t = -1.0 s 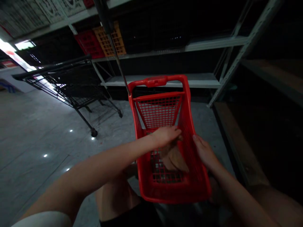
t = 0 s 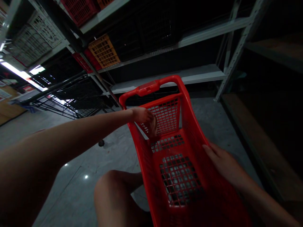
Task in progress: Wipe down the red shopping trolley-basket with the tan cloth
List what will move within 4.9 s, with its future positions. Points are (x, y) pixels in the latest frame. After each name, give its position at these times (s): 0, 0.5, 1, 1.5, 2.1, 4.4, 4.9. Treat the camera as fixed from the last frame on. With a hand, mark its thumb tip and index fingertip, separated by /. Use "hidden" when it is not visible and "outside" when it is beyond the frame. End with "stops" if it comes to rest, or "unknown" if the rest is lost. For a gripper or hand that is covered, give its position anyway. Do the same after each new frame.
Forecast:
red shopping trolley: (173, 154) (176, 158) (175, 154) (174, 148) (174, 149) (165, 145) (167, 147)
tan cloth: (152, 128) (169, 122) (179, 111) (179, 122) (182, 107) hidden (165, 139)
left hand: (151, 111)/(157, 112) (158, 123)/(164, 123) (167, 114)/(174, 113) (173, 122)/(177, 123) (174, 110)/(179, 104) unknown
right hand: (203, 144)/(195, 140) (202, 146)/(194, 136) (202, 145)/(193, 137) (201, 145)/(195, 135) (199, 143)/(195, 135) (194, 142)/(189, 133) (194, 143)/(189, 135)

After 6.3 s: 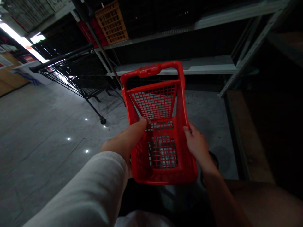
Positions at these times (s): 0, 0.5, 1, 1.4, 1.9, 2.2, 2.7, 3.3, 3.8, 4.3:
red shopping trolley: (160, 126) (161, 131) (162, 132) (162, 133) (158, 125) (157, 116) (156, 113) (154, 122) (155, 123) (155, 119)
tan cloth: hidden hidden hidden (150, 115) (134, 101) (143, 109) (139, 106) (139, 129) (132, 117) (133, 113)
right hand: (185, 127)/(184, 120) (185, 128)/(185, 123) (187, 130)/(186, 125) (150, 115)/(152, 105) (135, 103)/(132, 101) (140, 117)/(136, 118) (139, 107)/(138, 102) (143, 134)/(141, 137) (134, 119)/(129, 120) (131, 113)/(128, 113)

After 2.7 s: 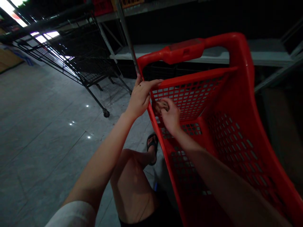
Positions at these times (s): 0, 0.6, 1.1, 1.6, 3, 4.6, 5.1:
red shopping trolley: (208, 132) (200, 145) (202, 148) (205, 142) (198, 142) (218, 115) (230, 123)
tan cloth: (160, 107) (158, 139) (152, 123) (151, 117) (193, 140) hidden (222, 115)
left hand: (151, 91)/(161, 80) (141, 95)/(151, 89) (139, 98)/(150, 90) (141, 101)/(152, 94) (152, 102)/(159, 100) (200, 129)/(201, 118) (158, 123)/(145, 115)
right hand: (161, 107)/(158, 101) (165, 146)/(163, 151) (154, 126)/(147, 127) (150, 116)/(144, 116) (193, 128)/(193, 132) unknown

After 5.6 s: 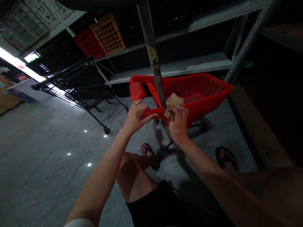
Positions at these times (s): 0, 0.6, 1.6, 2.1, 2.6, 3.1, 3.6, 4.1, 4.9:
red shopping trolley: (185, 100) (187, 94) (178, 103) (180, 100) (181, 96) (181, 103) (180, 105) (177, 106) (178, 102)
tan cloth: (173, 105) (171, 77) (169, 30) (168, 107) (175, 121) hidden outside hidden hidden
left hand: (157, 113)/(148, 115) (166, 112)/(157, 114) (163, 114)/(153, 115) (160, 112)/(152, 116) (162, 111)/(154, 116) (165, 114)/(156, 117) (163, 115)/(156, 118) (168, 117)/(161, 119) (199, 116)/(186, 118)
right hand: (171, 117)/(166, 111) (165, 80)/(173, 70) (159, 33)/(176, 10) (169, 111)/(169, 108) (176, 126)/(171, 124) unknown

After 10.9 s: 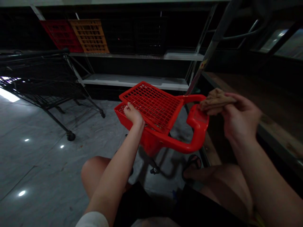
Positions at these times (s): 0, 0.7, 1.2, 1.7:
tan cloth: (215, 102) (158, 103) (171, 105) (137, 115)
left hand: (128, 103)/(133, 105) (143, 118)/(140, 117) (145, 123)/(139, 116) (146, 122)/(141, 115)
right hand: (221, 104)/(222, 95) (157, 110)/(148, 110) (175, 105)/(170, 105) (141, 114)/(132, 118)

